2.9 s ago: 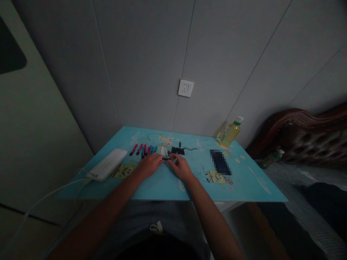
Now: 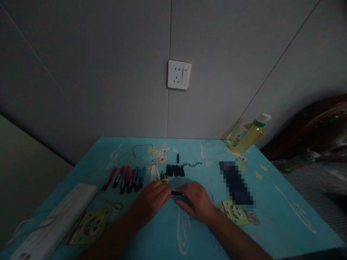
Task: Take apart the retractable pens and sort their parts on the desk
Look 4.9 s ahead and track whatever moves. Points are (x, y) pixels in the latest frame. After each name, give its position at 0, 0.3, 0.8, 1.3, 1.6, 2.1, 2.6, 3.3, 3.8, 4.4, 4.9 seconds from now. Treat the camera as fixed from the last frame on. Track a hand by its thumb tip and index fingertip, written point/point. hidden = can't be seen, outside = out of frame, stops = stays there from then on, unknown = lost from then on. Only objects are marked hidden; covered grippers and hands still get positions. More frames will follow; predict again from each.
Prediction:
black and white retractable pen: (173, 193) (175, 196) (172, 193) (168, 196) (165, 198) (164, 199) (173, 195) (168, 188) (163, 184) (162, 175) (163, 178)
right hand: (178, 201)/(177, 194) (180, 200)/(184, 204) (228, 168)/(220, 168) (251, 167)/(238, 167) (259, 166)/(245, 166) (253, 170)/(240, 171) (250, 168)/(241, 167) (203, 165)/(204, 161) (203, 164)/(202, 162) (180, 173)/(178, 170) (173, 175)/(173, 169)

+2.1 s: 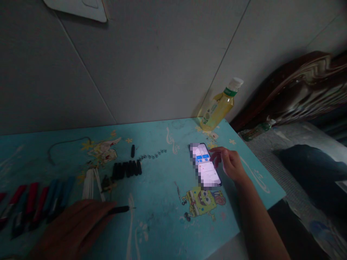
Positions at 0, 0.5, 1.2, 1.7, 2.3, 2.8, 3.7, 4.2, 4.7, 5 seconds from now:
black and white retractable pen: (114, 210) (121, 208) (112, 199) (104, 196) (102, 183) (104, 187) (97, 202) (97, 203) (97, 204) (82, 199)
left hand: (103, 217)/(113, 206) (111, 215)/(118, 204) (104, 208)/(114, 196) (97, 204)/(108, 193) (93, 195)/(101, 183) (93, 197)/(100, 185) (92, 205)/(100, 194) (96, 205)/(104, 196) (91, 210)/(95, 199) (23, 214)/(62, 197)
right hand: (222, 151)/(209, 153) (220, 148)/(211, 147) (168, 153)/(170, 147) (168, 152)/(169, 148) (128, 176)/(129, 170) (117, 181)/(121, 170) (101, 214)/(109, 201) (104, 210)/(113, 208) (107, 210)/(112, 198) (115, 202)/(120, 188)

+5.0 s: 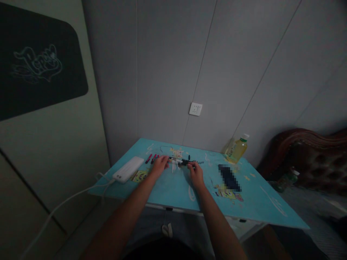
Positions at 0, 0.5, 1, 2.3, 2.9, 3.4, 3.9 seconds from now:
left hand: (168, 156)/(170, 160) (169, 156)/(169, 155) (167, 155)/(165, 153) (174, 161)/(171, 153) (173, 158)/(166, 150) (171, 157)/(171, 156) (171, 157)/(171, 157)
right hand: (189, 165)/(188, 164) (189, 165)/(186, 172) (181, 171)/(182, 172) (178, 175)/(181, 181) (180, 172)/(179, 172) (183, 168)/(181, 169) (182, 170)/(179, 172)

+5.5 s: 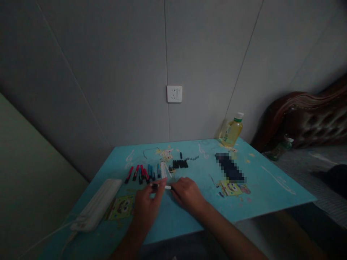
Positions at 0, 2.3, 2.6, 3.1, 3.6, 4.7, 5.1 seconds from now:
black and white retractable pen: (165, 187) (171, 175) (171, 175) (171, 174) (193, 143) stops
left hand: (165, 186)/(166, 183) (163, 176)/(166, 178) (165, 179)/(169, 183) (162, 176)/(165, 173) (162, 177)/(166, 177) (144, 166)/(146, 165) (143, 170)/(145, 169)
right hand: (173, 192)/(171, 188) (178, 182)/(179, 182) (180, 178)/(178, 177) (180, 179)/(179, 182) (197, 146)/(198, 147) (194, 175)/(192, 174) (192, 183)/(188, 180)

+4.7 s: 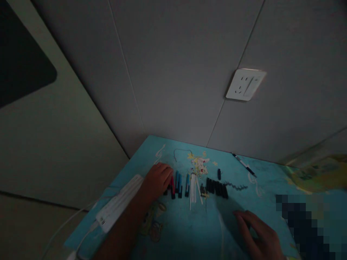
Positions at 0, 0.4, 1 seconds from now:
left hand: (172, 175)/(175, 174) (170, 179)/(173, 178) (184, 199)/(191, 189)
right hand: (240, 224)/(235, 217) (232, 232)/(226, 222) (200, 212)/(197, 205)

